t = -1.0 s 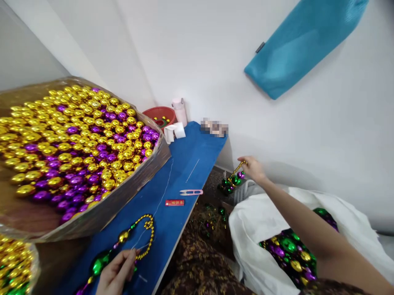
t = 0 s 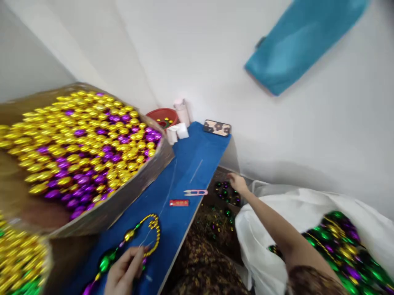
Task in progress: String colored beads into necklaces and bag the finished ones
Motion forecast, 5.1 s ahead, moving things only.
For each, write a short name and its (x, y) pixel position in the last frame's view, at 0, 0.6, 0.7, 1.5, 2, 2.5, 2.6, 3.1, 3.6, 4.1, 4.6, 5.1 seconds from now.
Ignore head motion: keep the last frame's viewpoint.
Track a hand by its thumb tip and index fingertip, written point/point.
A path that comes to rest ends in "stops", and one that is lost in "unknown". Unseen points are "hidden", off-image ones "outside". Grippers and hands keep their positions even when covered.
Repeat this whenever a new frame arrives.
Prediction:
green, purple and gold bead necklace: (123, 244) outside outside outside outside outside outside outside outside outside outside outside
left hand: (148, 248)/(150, 250) (114, 270)/(126, 270) (110, 276)/(124, 273) unknown
right hand: (228, 176)/(229, 173) (130, 264)/(127, 264) (128, 268)/(130, 270) outside outside outside outside outside outside (127, 280)/(137, 279) (102, 255)/(108, 261) outside

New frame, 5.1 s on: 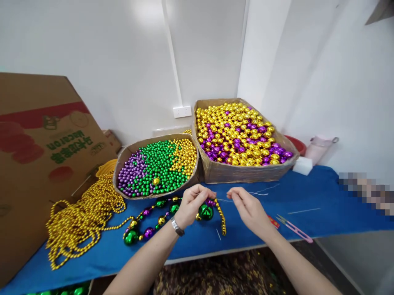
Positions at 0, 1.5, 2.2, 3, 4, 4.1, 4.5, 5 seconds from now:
green, purple and gold bead necklace: (172, 216) (187, 216) (181, 219) (178, 217) stops
left hand: (208, 190)/(210, 197) (202, 167)/(201, 178) (210, 176)/(212, 185) (218, 190)/(215, 199) (217, 200)/(218, 207) (218, 202)/(219, 209) (208, 193)/(210, 202) (210, 198)/(213, 197)
right hand: (233, 194)/(228, 196) (222, 179)/(230, 185) (229, 198)/(227, 201) (224, 194)/(216, 186) (222, 202)/(218, 198) (221, 201)/(219, 200) (230, 195)/(229, 199) (219, 195)/(220, 201)

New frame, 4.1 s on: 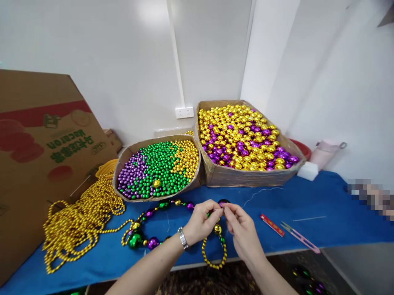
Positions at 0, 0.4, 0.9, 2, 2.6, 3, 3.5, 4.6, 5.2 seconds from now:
green, purple and gold bead necklace: (177, 225) (177, 224) (177, 223) (177, 224) (186, 226) (185, 228) (181, 226) (181, 225) (184, 225)
left hand: (222, 209)/(223, 216) (212, 199)/(213, 209) (214, 204)/(216, 203) (215, 206)/(214, 213) (185, 187)/(186, 192) (185, 194)/(182, 201) (212, 185)/(214, 193) (213, 200)/(214, 204) (235, 211)/(235, 216)
right hand: (225, 208)/(222, 206) (235, 202)/(234, 206) (224, 201)/(224, 207) (226, 201)/(225, 208) (254, 201)/(252, 212) (244, 209)/(248, 222) (220, 219)/(217, 214) (237, 222)/(230, 214) (241, 202)/(231, 193)

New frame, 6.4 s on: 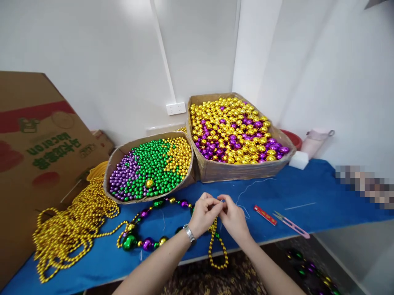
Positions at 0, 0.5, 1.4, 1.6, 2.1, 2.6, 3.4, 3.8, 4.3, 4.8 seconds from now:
pink thread snips: (293, 225) (293, 225) (293, 225) (293, 225) (293, 225) (281, 220) (266, 212) (225, 217) (225, 218) (239, 213)
left hand: (221, 202)/(223, 206) (213, 197)/(212, 204) (216, 204)/(215, 211) (221, 205)/(223, 207) (233, 220)/(228, 206) (218, 207)/(217, 204) (216, 219)/(216, 206) (219, 222)/(218, 203) (219, 222)/(219, 204) (219, 222)/(214, 194)
right hand: (218, 204)/(216, 200) (247, 200)/(240, 209) (232, 208)/(231, 205) (221, 209)/(223, 214) (217, 185)/(218, 195) (233, 176)/(231, 176) (267, 209)/(261, 210) (223, 217)/(221, 222) (225, 214)/(221, 220) (236, 212)/(230, 214)

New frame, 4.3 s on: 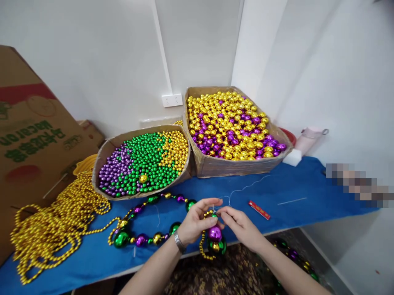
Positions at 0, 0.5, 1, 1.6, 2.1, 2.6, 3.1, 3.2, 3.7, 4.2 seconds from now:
green, purple and gold bead necklace: (169, 223) (170, 223) (170, 223) (169, 223) (167, 225) (168, 223) (167, 223) (167, 223) (167, 219) (179, 215)
pink thread snips: (224, 216) (238, 210) (226, 218) (252, 199) (266, 205) (279, 211) stops
red lighter: (259, 211) (259, 211) (259, 211) (257, 208) (255, 207) (220, 218) (217, 218) (217, 218) (254, 220) (231, 228)
left hand: (218, 220)/(218, 201) (218, 220)/(213, 191) (219, 225)/(215, 194) (215, 224)/(213, 194) (214, 220)/(209, 189) (217, 229)/(213, 193) (217, 231)/(214, 194) (218, 231)/(214, 195) (220, 197)/(209, 166) (205, 135)/(190, 111)
right hand: (223, 212)/(219, 217) (234, 210)/(227, 210) (222, 215)/(217, 219) (249, 198)/(244, 196) (255, 205)/(254, 202) (220, 212)/(223, 225) (217, 210)/(222, 223) (216, 210)/(221, 223) (238, 213)/(236, 213) (210, 223)/(204, 222)

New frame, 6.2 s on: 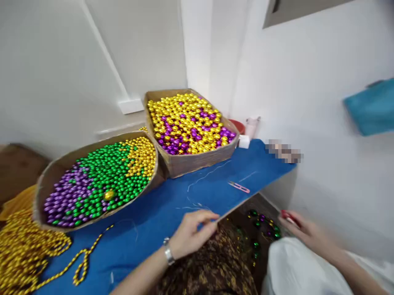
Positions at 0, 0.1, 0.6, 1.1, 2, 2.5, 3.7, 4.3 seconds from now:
red lighter: hidden (254, 210) (233, 199) (222, 193) (227, 196) stops
long white thread: (198, 180) (198, 180) (198, 180) (200, 180) (209, 182) (200, 202) (170, 190) (170, 190)
long strand of small gold beads: (28, 254) (28, 254) (28, 254) (28, 254) (28, 254) (28, 254) (4, 277) (34, 246)
left hand: (213, 222)/(220, 217) (227, 240)/(235, 226) (206, 205)/(206, 204) (202, 185)/(204, 186) (210, 181)/(207, 183) (185, 177)/(184, 181) (133, 228)/(141, 223) (172, 206)/(174, 210)

